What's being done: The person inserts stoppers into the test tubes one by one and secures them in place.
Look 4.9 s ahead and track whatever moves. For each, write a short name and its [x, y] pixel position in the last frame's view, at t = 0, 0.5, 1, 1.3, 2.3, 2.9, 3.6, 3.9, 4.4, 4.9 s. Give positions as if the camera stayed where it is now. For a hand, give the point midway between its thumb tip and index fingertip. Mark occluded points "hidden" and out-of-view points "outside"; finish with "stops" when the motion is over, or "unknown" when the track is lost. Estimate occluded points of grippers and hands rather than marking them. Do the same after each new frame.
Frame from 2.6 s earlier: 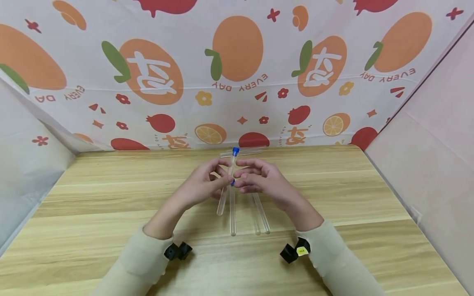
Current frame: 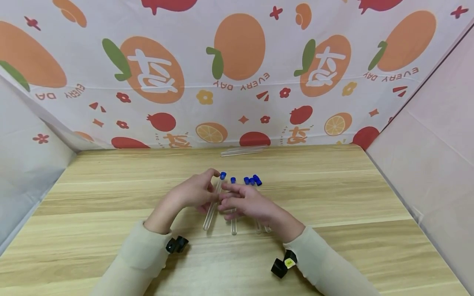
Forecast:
blue stopper: [256, 178] [256, 178] [256, 178] [256, 178] [256, 178] [279, 178] [300, 173] [300, 173] [302, 172] [303, 168]
blue stopper: [258, 183] [258, 183] [258, 183] [258, 183] [259, 182] [275, 179] [296, 171] stops
left hand: [209, 186] [209, 189] [209, 190] [209, 191] [210, 158] [212, 153] [212, 155] stops
right hand: [208, 194] [207, 198] [208, 200] [212, 195] [244, 181] [262, 180] [288, 171] [288, 174] [290, 175] [292, 170]

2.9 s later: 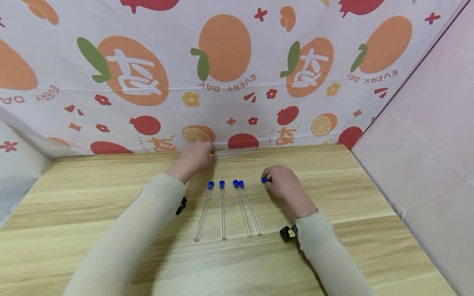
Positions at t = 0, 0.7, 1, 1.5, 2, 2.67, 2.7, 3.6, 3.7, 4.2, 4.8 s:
clear test tube: [231, 155] [231, 155] [232, 156] [232, 155] [233, 152] [236, 153] [236, 154] [240, 178] [241, 179] [245, 184] [248, 186]
blue stopper: [267, 179] [288, 174] [289, 174] [290, 173] [292, 169] [291, 161] [291, 161] [271, 151] [271, 151] [267, 151] [264, 151]
blue stopper: [264, 181] [284, 172] [287, 172] [287, 172] [287, 172] [287, 172] [287, 172] [287, 172] [287, 172] hidden hidden
left hand: [200, 156] [199, 158] [200, 159] [199, 160] [202, 160] [211, 166] [212, 167] [224, 200] [224, 201] [228, 205] [230, 208]
right hand: [251, 182] [277, 172] [276, 175] [279, 176] [280, 171] [279, 161] [279, 161] [258, 149] [258, 149] [255, 149] [252, 151]

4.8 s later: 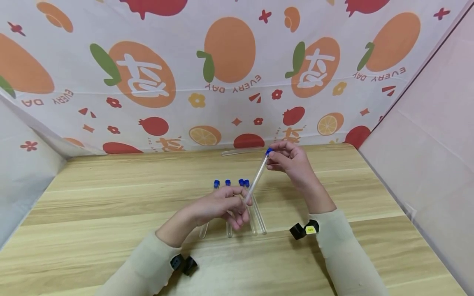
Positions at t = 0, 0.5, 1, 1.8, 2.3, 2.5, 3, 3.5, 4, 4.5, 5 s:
clear test tube: [253, 185] [252, 185] [248, 186] [246, 185] [245, 185] [245, 184] [245, 183] [244, 183] [248, 192] [249, 193] [246, 184]
blue stopper: [269, 151] [263, 153] [261, 155] [257, 160] [258, 162] [259, 164] [259, 160] [259, 159] [255, 161] [252, 159] [239, 155]
left hand: [236, 207] [241, 193] [239, 191] [237, 191] [236, 192] [235, 193] [235, 189] [234, 189] [240, 197] [239, 190] [231, 179]
right hand: [257, 151] [252, 154] [250, 154] [248, 158] [249, 162] [250, 165] [248, 161] [248, 156] [242, 160] [242, 159] [237, 173]

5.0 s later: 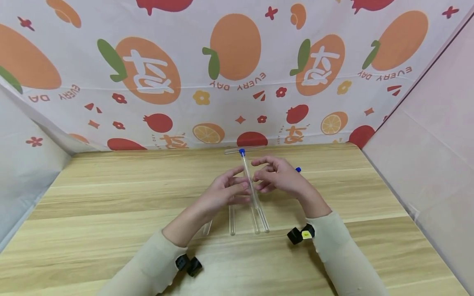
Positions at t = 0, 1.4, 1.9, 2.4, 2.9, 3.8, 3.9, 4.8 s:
clear test tube: [250, 181] [270, 206] stops
blue stopper: [242, 152] [255, 181] stops
left hand: [234, 175] [253, 203] [254, 203] [254, 203] [247, 193] [216, 151] [217, 150] [223, 152]
right hand: [240, 170] [250, 194] [252, 194] [252, 195] [261, 184] [286, 162] [285, 164] [283, 171]

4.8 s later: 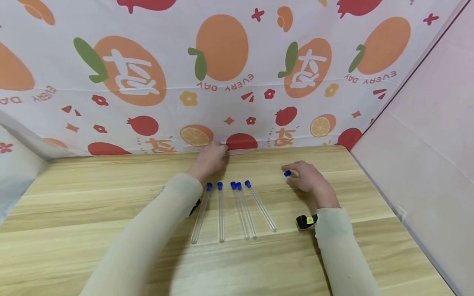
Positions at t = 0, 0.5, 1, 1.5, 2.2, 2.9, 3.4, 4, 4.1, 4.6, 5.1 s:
clear test tube: [236, 152] [236, 152] [236, 154] [235, 153] [233, 164] [235, 170] [241, 177] [244, 177] [243, 177] [241, 180] [238, 179]
blue stopper: [287, 173] [286, 172] [287, 174] [286, 165] [277, 159] [262, 150] [266, 147] [261, 148] [260, 148] [254, 152] [252, 150]
left hand: [212, 155] [213, 153] [213, 156] [220, 157] [217, 176] [218, 181] [224, 189] [226, 189] [226, 188] [228, 189] [228, 185]
right hand: [273, 174] [273, 175] [275, 176] [273, 166] [263, 160] [253, 147] [257, 143] [253, 144] [252, 145] [246, 150] [244, 148]

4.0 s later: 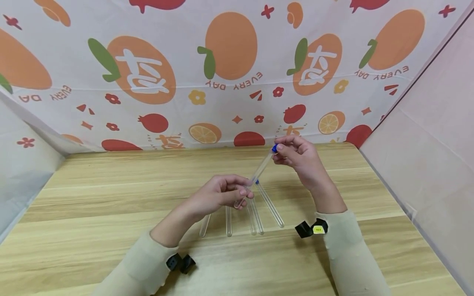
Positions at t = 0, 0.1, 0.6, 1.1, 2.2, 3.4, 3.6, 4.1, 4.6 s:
clear test tube: [256, 178] [255, 177] [253, 181] [250, 180] [245, 177] [243, 174] [243, 176] [239, 180] [229, 184]
blue stopper: [275, 149] [274, 149] [268, 153] [266, 150] [261, 153] [261, 152] [260, 153] [257, 154] [243, 153]
left hand: [237, 190] [237, 189] [240, 190] [240, 186] [234, 182] [233, 178] [233, 181] [230, 182] [220, 181]
right hand: [264, 145] [263, 145] [257, 150] [255, 149] [251, 152] [251, 149] [250, 150] [247, 150] [238, 154]

